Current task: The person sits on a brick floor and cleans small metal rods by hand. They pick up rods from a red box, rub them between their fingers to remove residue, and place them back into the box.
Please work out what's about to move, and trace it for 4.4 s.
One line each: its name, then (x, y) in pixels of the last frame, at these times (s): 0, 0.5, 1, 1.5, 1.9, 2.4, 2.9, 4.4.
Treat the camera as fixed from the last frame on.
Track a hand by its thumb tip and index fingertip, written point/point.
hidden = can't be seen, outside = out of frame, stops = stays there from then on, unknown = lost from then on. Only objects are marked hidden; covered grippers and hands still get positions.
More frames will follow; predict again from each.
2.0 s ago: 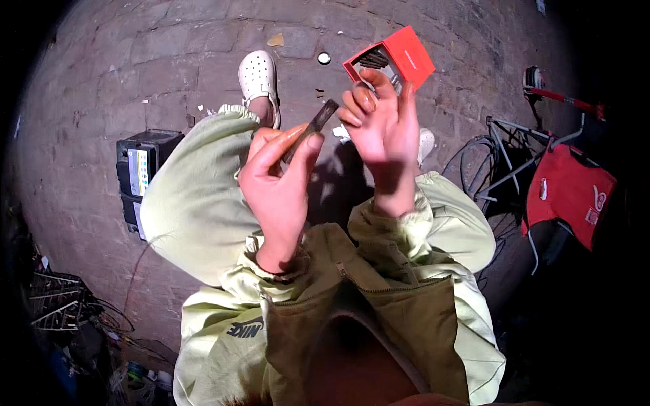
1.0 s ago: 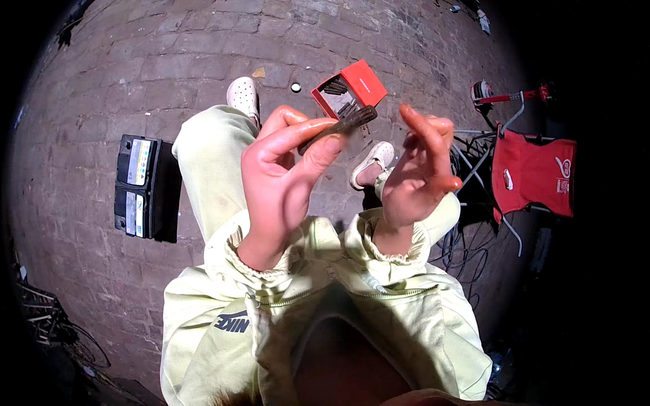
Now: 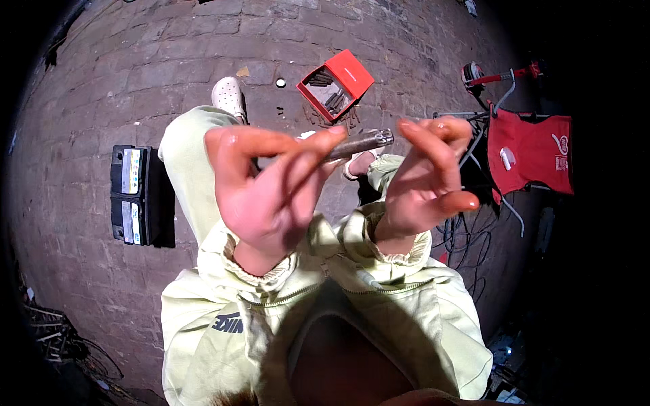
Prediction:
dark metal rod: (350, 146) (328, 114) (319, 106) (296, 85) (310, 94) (329, 75) hidden hidden
left hand: (324, 159)/(325, 129) (312, 127)/(336, 137) (299, 104)/(332, 111) (288, 85)/(307, 87) (312, 96)/(305, 94) (323, 77)/(324, 69) (327, 104)/(324, 101) (401, 171)/(402, 158)
right hand: (479, 220)/(394, 119) (408, 209)/(359, 100) (441, 184)/(364, 101) (454, 155)/(403, 110) (436, 128)/(421, 109) (415, 129)/(403, 115) (410, 129)/(399, 116) (430, 158)/(427, 136)

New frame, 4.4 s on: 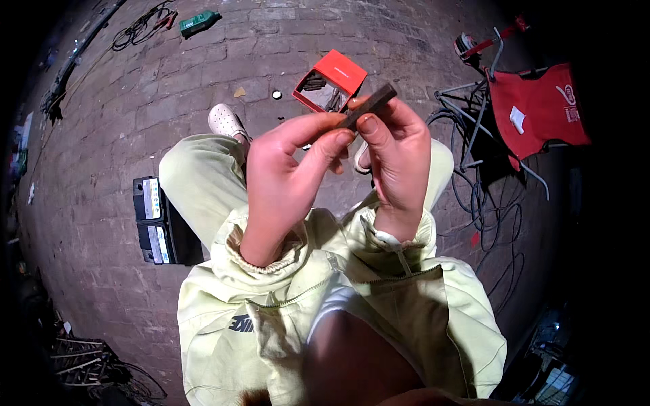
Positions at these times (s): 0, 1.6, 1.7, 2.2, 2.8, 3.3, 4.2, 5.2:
dark metal rod: (364, 110) (308, 143) (303, 138) (319, 138) (305, 129) (308, 128) (322, 109) (354, 114)
left hand: (347, 138)/(349, 126) (293, 102)/(312, 106) (290, 97)/(306, 101) (297, 105)/(322, 97) (296, 100)/(307, 94) (304, 113)/(312, 109) (309, 115)/(314, 97) (334, 132)/(345, 121)
right hand: (369, 116)/(366, 98) (311, 141)/(292, 145) (306, 157)/(294, 159) (330, 132)/(305, 145) (316, 147)/(298, 160) (315, 145)/(308, 150) (352, 119)/(345, 111) (350, 117)/(359, 95)

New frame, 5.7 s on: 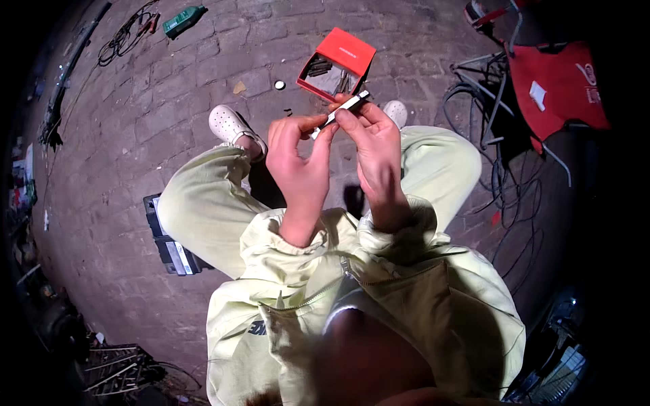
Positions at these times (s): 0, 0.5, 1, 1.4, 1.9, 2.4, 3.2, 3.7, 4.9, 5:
dark metal rod: (340, 113) (343, 88) (320, 77) hidden hidden hidden hidden hidden hidden hidden
short metal bit: hidden hidden hidden hidden hidden (323, 89) (275, 115) (275, 113) (321, 102) (320, 112)
left hand: (330, 128)/(320, 122) (338, 98)/(331, 97) (315, 80)/(313, 78) (321, 85)/(318, 82) (332, 92)/(329, 88) (318, 90)/(316, 84) (275, 117)/(275, 114) (273, 114)/(274, 111) (316, 123)/(305, 107) (319, 135)/(303, 118)
right hand: (341, 113)/(342, 99) (345, 90)/(342, 87) (360, 92)/(355, 91) (365, 96)/(359, 94) (362, 95)/(359, 93) (326, 88)/(326, 86) (286, 89)/(288, 86) (285, 87)/(288, 88) (331, 93)/(320, 86) (330, 107)/(322, 96)

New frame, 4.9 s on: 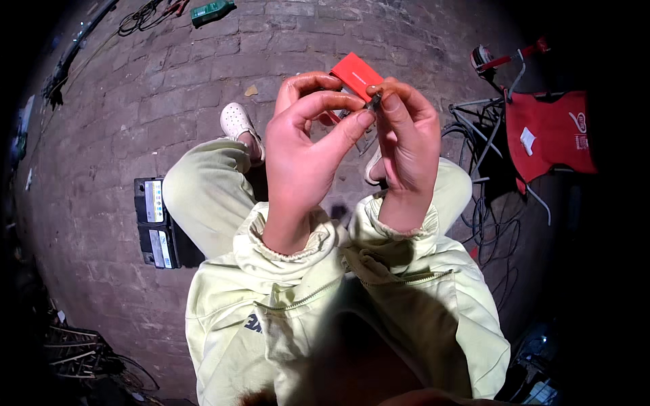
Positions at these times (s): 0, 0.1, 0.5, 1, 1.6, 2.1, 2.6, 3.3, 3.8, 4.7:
short metal bit: (374, 103) (376, 109) (405, 141) (401, 148) (411, 152) (397, 145) (432, 121) (393, 130) (405, 183) (409, 181)
left hand: (365, 119)/(357, 104) (368, 128)/(357, 111) (394, 162)/(384, 140) (385, 166)/(375, 145) (400, 176)/(388, 153) (384, 163)/(373, 150) (415, 196)/(402, 157) (361, 188)/(359, 155) (383, 201)/(382, 184) (390, 200)/(390, 195)
right hand: (386, 96)/(377, 89) (388, 105)/(380, 96) (425, 142)/(409, 123) (412, 155)/(414, 130) (425, 152)/(414, 128) (411, 143)/(406, 126) (450, 116)/(429, 107) (416, 126)/(397, 108) (433, 185)/(411, 151) (423, 197)/(409, 161)

